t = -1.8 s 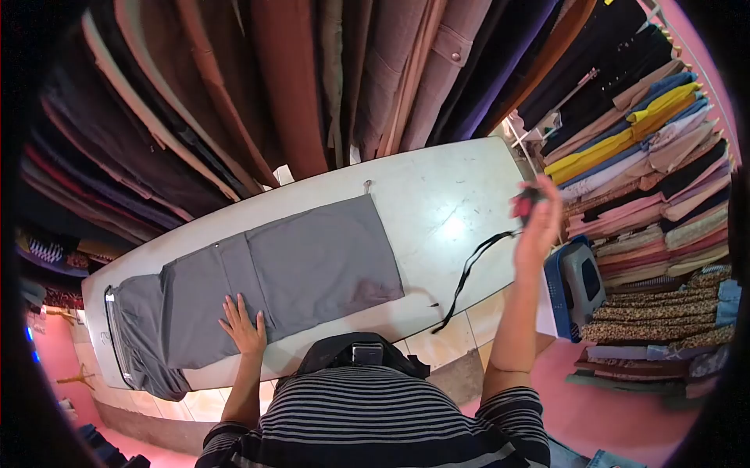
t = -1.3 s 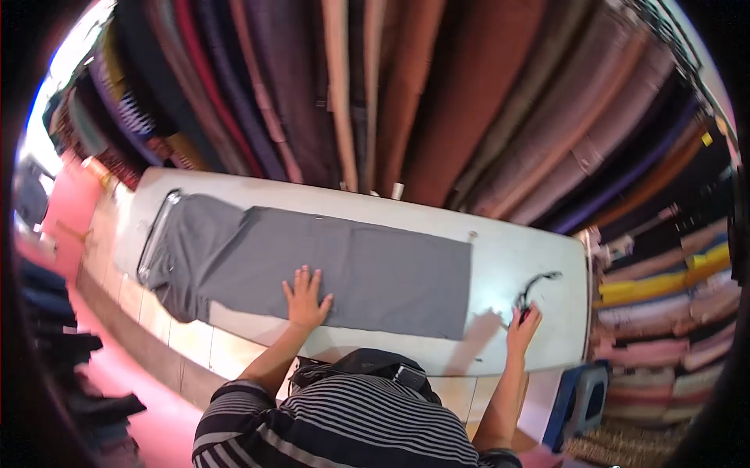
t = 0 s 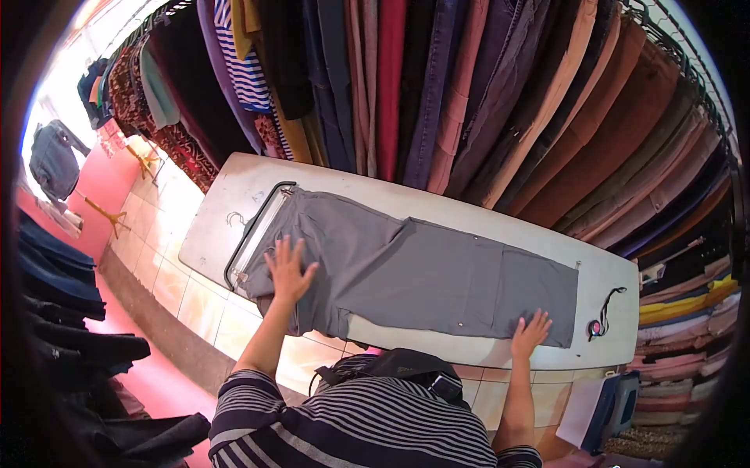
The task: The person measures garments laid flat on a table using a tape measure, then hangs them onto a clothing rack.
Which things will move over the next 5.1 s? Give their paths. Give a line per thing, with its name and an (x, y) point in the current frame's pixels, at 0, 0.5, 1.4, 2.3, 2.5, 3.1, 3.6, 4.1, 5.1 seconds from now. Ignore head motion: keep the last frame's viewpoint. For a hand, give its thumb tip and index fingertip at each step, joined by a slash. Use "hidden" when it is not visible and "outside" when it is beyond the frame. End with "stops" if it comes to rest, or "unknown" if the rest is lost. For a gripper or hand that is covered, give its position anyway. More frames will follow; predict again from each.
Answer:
black and pink tape measure with strap: (595, 328) (595, 328) (602, 340) (384, 300) (384, 298) (411, 322) (411, 321) (419, 320) (653, 301)
gray drawstring pants on hanger: (393, 269) (413, 269) (419, 270) (419, 270) (419, 270) (419, 270) (419, 270) (416, 269) (440, 274)
left hand: (316, 266)/(300, 240) (387, 243)/(365, 217) (317, 265)/(300, 254) (376, 293)/(379, 298) (352, 276)/(352, 278) (304, 225)/(301, 225) (303, 223)/(300, 225) (274, 245)/(266, 242) (282, 249)/(270, 246)

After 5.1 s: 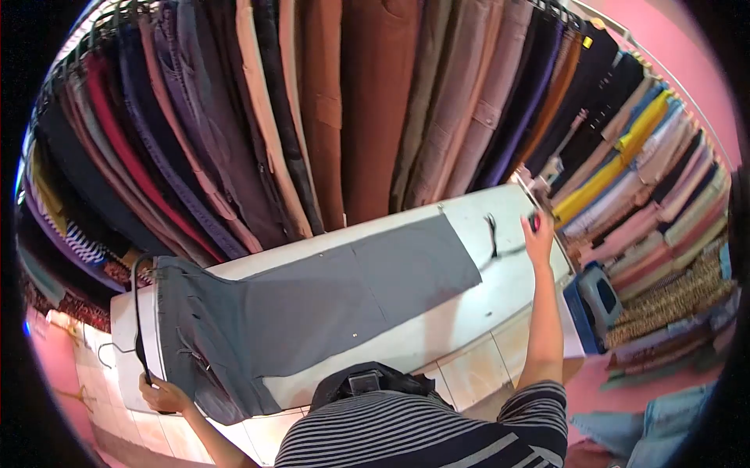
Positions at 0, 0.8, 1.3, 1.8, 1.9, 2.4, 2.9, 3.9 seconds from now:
black and pink tape measure with strap: (534, 222) (506, 263) stops
gray drawstring pants on hanger: (293, 322) (311, 328) (323, 328) (329, 294) (346, 267) (412, 181) (429, 221) (403, 139)
left hand: (146, 374)/(140, 375) (170, 388)/(164, 387) (241, 286)/(226, 282) (242, 268)/(206, 224) (236, 278)/(208, 243) (315, 341)/(308, 341) (387, 287)/(361, 272) (374, 186)/(366, 170)
right hand: (522, 219)/(535, 212) (481, 231)/(501, 218) (428, 317)/(421, 288) (506, 230)/(514, 228) (581, 167)/(577, 185) unknown

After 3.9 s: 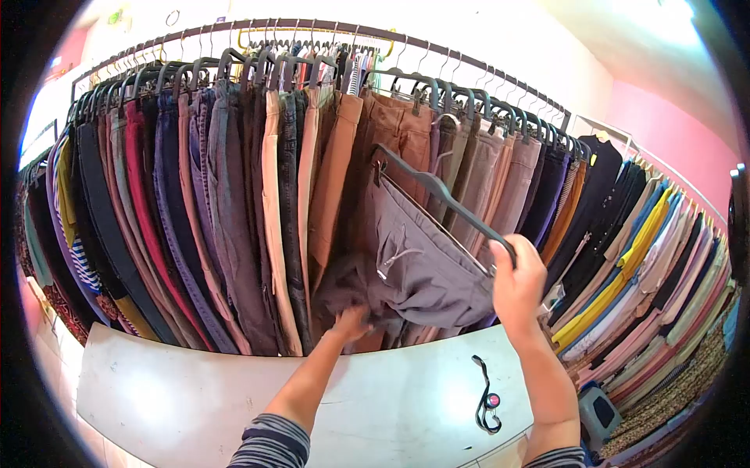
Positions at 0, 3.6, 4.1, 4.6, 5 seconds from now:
gray drawstring pants on hanger: (404, 281) (346, 251) stops
tan long skirt on hanger: (334, 187) (334, 187) (331, 178) (329, 168) (329, 212)

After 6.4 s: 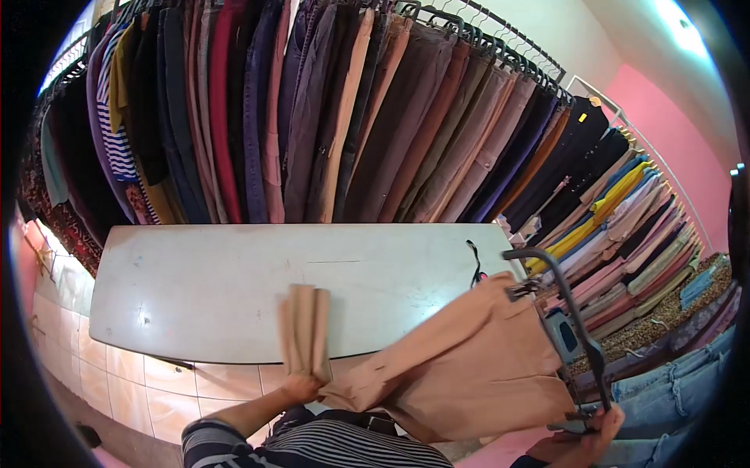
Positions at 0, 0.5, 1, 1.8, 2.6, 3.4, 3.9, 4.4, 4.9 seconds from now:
black and pink tape measure with strap: (482, 277) (482, 277) (482, 277) (482, 277) (482, 277) (482, 277) (482, 277) (483, 282) (512, 276)
tan long skirt on hanger: (451, 374) (335, 354) (338, 342) (313, 318) (315, 325) (308, 325) stops
left hand: (322, 398)/(318, 387) (291, 388)/(264, 361) (275, 344)/(267, 337) (237, 295)/(233, 297) (239, 294)/(234, 296) (276, 308)/(265, 286) (282, 313)/(270, 287) (282, 314)/(269, 288) unknown
right hand: (613, 412)/(603, 411) (477, 319)/(472, 325) (448, 311)/(448, 312) (348, 218)/(358, 213) (395, 324)/(399, 325) (345, 303)/(361, 284) (360, 308)/(370, 287) (477, 277)/(489, 276) (504, 270)/(508, 271)

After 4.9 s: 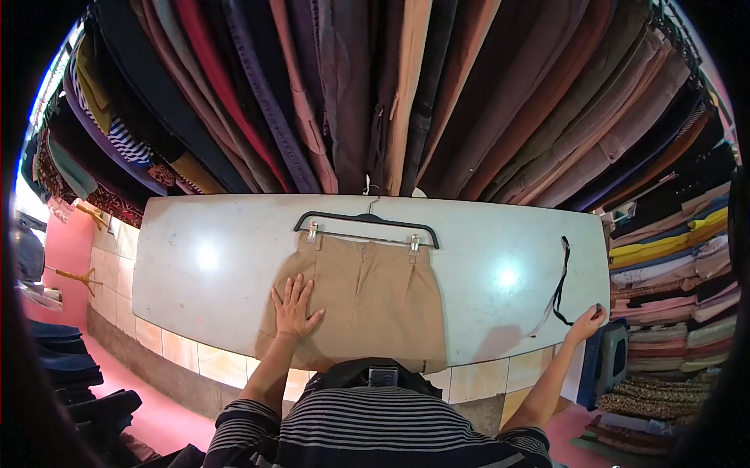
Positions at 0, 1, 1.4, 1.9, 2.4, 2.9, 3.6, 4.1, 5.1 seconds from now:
black and pink tape measure with strap: (596, 312) (401, 296) (400, 288) (402, 284) (365, 308) (388, 291) (426, 274) (431, 290) (420, 268)
tan long skirt on hanger: (357, 310) (357, 310) (357, 310) (357, 310) (357, 310) (357, 310) (357, 310) (357, 310) (349, 291)
right hand: (592, 304)/(596, 304) (392, 298)/(401, 294) (391, 294)/(400, 288) (394, 289)/(403, 283) (350, 306)/(362, 299) (376, 293)/(380, 288) (421, 274)/(424, 273) (420, 286)/(448, 263) (399, 270)/(415, 245)

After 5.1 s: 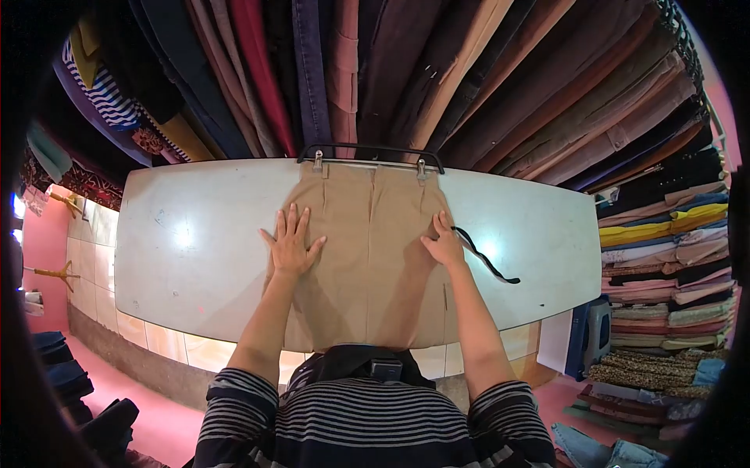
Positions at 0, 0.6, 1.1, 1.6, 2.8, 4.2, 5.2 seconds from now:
black and pink tape measure with strap: (443, 238) (538, 302) (374, 285) (439, 257) (472, 245) (451, 361) (534, 222)
tan long skirt on hanger: (369, 263) (369, 263) (369, 263) (369, 263) (369, 263) (371, 289) (454, 276)
left hand: (322, 241)/(306, 210) (285, 282)/(269, 257) (360, 290)/(362, 287) (273, 237)/(271, 238) (273, 233)/(268, 235) (303, 287)/(279, 266) (246, 260)/(244, 262)
right hand: (423, 240)/(437, 215) (527, 289)/(534, 294) (363, 288)/(373, 284) (425, 259)/(427, 253) (459, 246)/(463, 239) (443, 357)/(445, 355) (529, 216)/(549, 209)

